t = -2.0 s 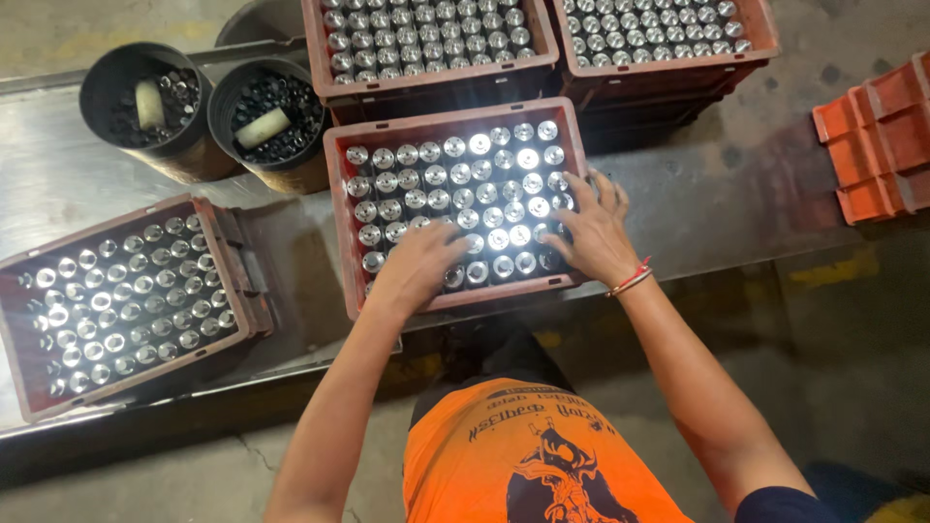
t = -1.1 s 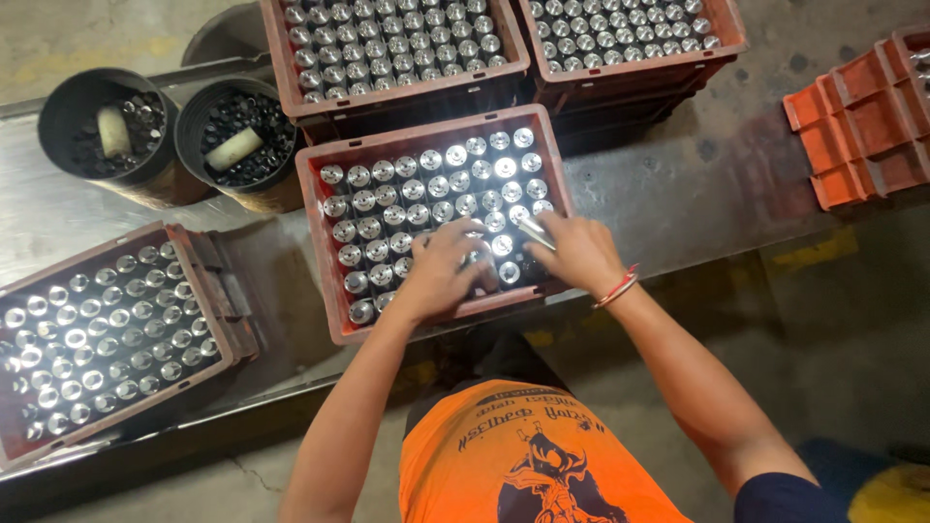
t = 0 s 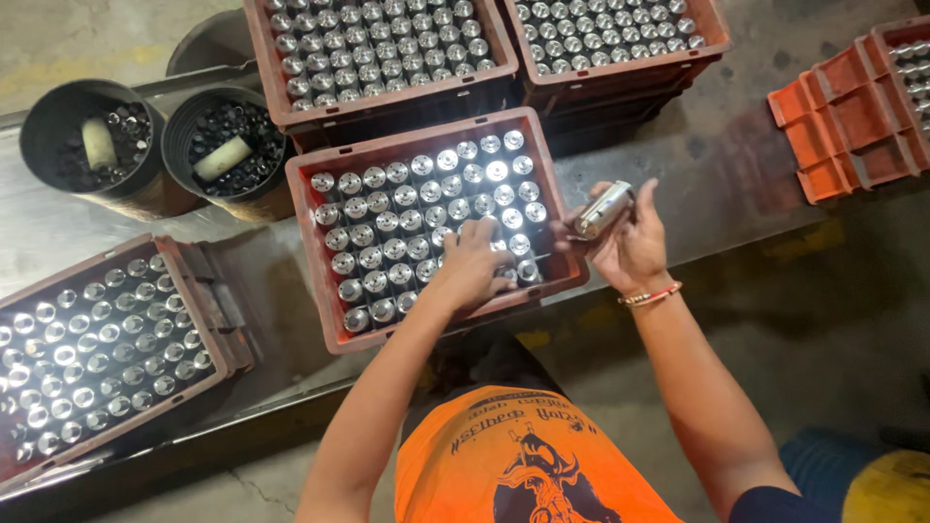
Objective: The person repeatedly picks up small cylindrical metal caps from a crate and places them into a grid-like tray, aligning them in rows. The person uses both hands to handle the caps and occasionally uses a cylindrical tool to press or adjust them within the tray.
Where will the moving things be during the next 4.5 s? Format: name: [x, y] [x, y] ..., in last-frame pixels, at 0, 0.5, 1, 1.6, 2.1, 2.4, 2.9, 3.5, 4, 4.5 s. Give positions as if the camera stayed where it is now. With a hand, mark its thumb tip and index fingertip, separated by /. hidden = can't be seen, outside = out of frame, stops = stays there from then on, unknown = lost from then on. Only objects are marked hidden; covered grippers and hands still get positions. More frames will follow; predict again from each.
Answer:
shiny metal cylinder: [603, 211] [545, 230] stops
shiny metal cylinder: [527, 270] [527, 270] [554, 259] [594, 243] [528, 267] hidden hidden hidden hidden hidden
shiny metal cylinder: hidden hidden hidden [432, 296] [423, 288] [414, 270] hidden hidden hidden hidden
shiny metal cylinder: hidden hidden hidden [438, 299] [438, 299] [438, 299] [438, 299] [388, 295] hidden hidden
left hand: [512, 294]/[511, 271] [509, 248]/[486, 226] [522, 281]/[513, 278] [432, 309]/[436, 287] [420, 283]/[424, 268] [428, 259]/[419, 251] [423, 286]/[406, 273] [387, 296]/[377, 283] [428, 309]/[414, 294] [361, 327]/[344, 306]
right hand: [604, 187]/[583, 191] [537, 240]/[543, 235] [531, 276]/[530, 261] [591, 221]/[573, 221] [507, 270]/[531, 263] [506, 281]/[517, 269] [460, 294]/[478, 277] [490, 243]/[475, 246] [458, 302]/[463, 286] [385, 316]/[403, 299]

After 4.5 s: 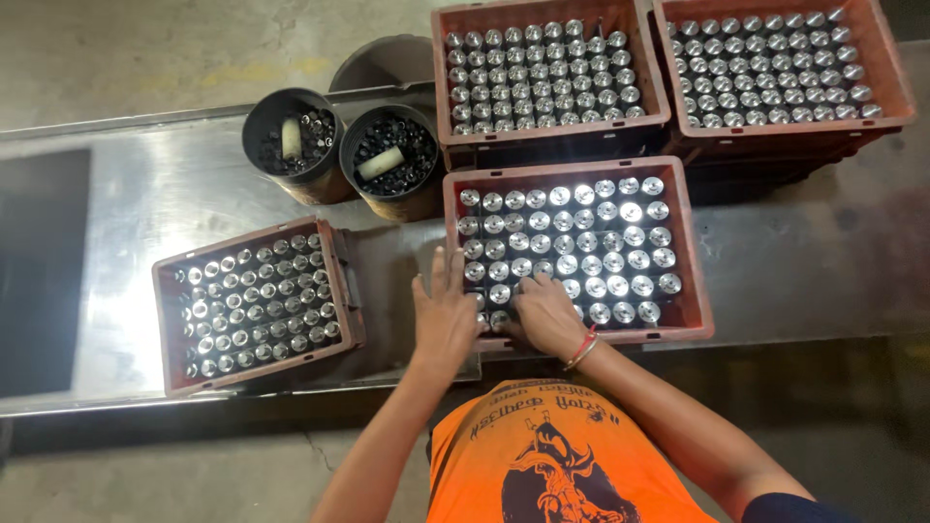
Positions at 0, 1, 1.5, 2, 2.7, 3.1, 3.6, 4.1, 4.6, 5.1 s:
handful of small dark metal caps: hidden hidden hidden hidden hidden hidden hidden [307, 127] [312, 132] [471, 261]
left hand: [480, 331]/[468, 309] [488, 329]/[480, 306] [446, 293]/[440, 276] [478, 288]/[466, 272] [331, 172]/[306, 149] [325, 137]/[310, 129] [339, 134]/[333, 114] [323, 109]/[315, 111] [303, 99]/[308, 106] [479, 232]/[486, 237]
right hand: [503, 326]/[522, 314] [525, 329]/[508, 307] [481, 297]/[482, 289] [515, 266]/[510, 247] [568, 293]/[583, 280] [580, 296]/[594, 281] [584, 295]/[591, 289] [576, 291]/[587, 283] [572, 286]/[583, 277] [487, 241]/[488, 240]

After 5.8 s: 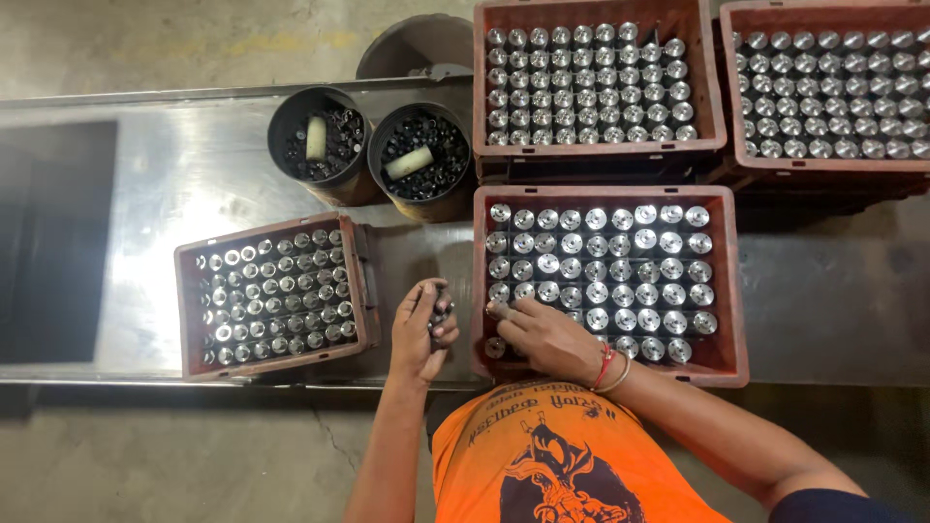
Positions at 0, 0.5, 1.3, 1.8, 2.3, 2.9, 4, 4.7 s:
handful of small dark metal caps: [439, 315] [440, 322] [464, 321] [463, 318] [468, 305] [484, 335] [491, 347] [473, 364]
left hand: [427, 286]/[441, 287] [431, 293]/[443, 295] [457, 288]/[470, 297] [456, 286]/[469, 294] [460, 273]/[470, 282] [469, 296]/[484, 319] [499, 316]/[502, 337] [484, 362]/[485, 367]
right hand: [522, 346]/[512, 336] [504, 321]/[503, 312] [494, 211]/[488, 202] [498, 222]/[496, 212] [489, 259]/[480, 246] [494, 236]/[492, 230] [497, 265]/[498, 260] [523, 281]/[523, 274]

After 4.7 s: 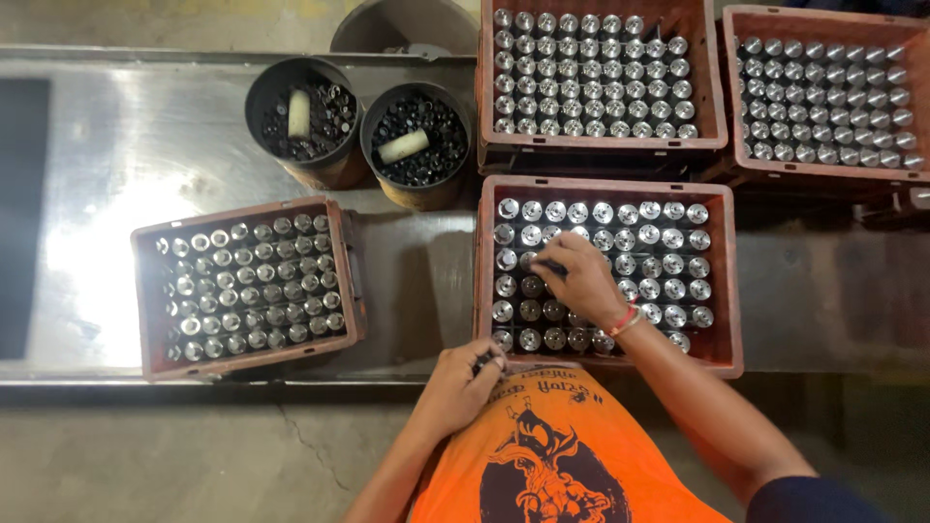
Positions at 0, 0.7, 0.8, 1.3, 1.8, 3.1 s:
handful of small dark metal caps: [488, 360] [490, 362] [487, 363] [488, 380] [482, 385] [461, 314]
left hand: [501, 359]/[500, 363] [505, 362]/[504, 371] [503, 363]/[503, 370] [507, 378]/[503, 378] [489, 392]/[496, 381] [458, 290]/[473, 300]
right hand: [532, 274]/[531, 267] [517, 308]/[521, 314] [520, 305]/[521, 308] [513, 289]/[516, 269] [508, 291]/[502, 287] [507, 312]/[499, 301]

